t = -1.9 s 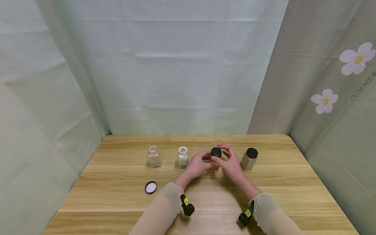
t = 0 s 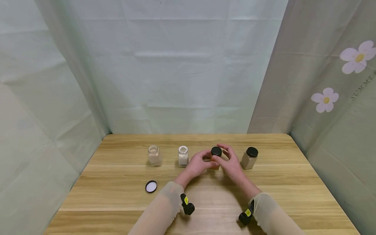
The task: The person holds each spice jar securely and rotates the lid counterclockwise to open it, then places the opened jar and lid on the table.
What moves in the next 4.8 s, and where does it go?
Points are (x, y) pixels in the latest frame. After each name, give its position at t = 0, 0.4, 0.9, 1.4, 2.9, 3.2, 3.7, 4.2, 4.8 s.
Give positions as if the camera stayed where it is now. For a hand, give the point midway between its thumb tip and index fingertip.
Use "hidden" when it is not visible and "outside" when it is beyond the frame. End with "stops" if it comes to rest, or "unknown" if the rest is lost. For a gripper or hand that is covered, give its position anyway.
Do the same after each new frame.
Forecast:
black jar lid with white liner: (216, 151) (216, 151) (216, 151) (216, 151) (217, 149) (219, 149) (222, 148) (228, 149) (231, 156)
right hand: (209, 151) (210, 152) (209, 152) (210, 150) (211, 149) (213, 148) (215, 148) (220, 149) (224, 156)

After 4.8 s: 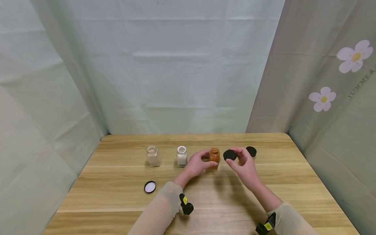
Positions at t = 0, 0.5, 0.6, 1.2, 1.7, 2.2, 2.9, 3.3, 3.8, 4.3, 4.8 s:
black jar lid with white liner: (230, 155) (228, 163) (227, 167) (224, 178) (218, 183) (216, 183) stops
left hand: (210, 157) (209, 157) (209, 157) (209, 158) (210, 158) (210, 158) (209, 156) (207, 151) (209, 142) (228, 151) (244, 156)
right hand: (222, 155) (221, 162) (220, 166) (216, 178) (210, 184) (207, 185) (206, 184) (212, 179) (227, 169) (248, 154) (251, 148)

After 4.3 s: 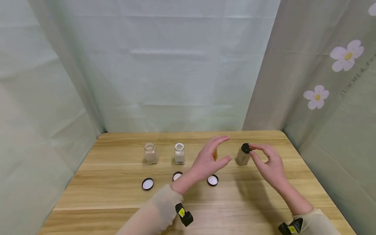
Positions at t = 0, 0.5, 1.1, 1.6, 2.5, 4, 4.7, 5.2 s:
left hand: (225, 148) (240, 152) (238, 152) (240, 153) stops

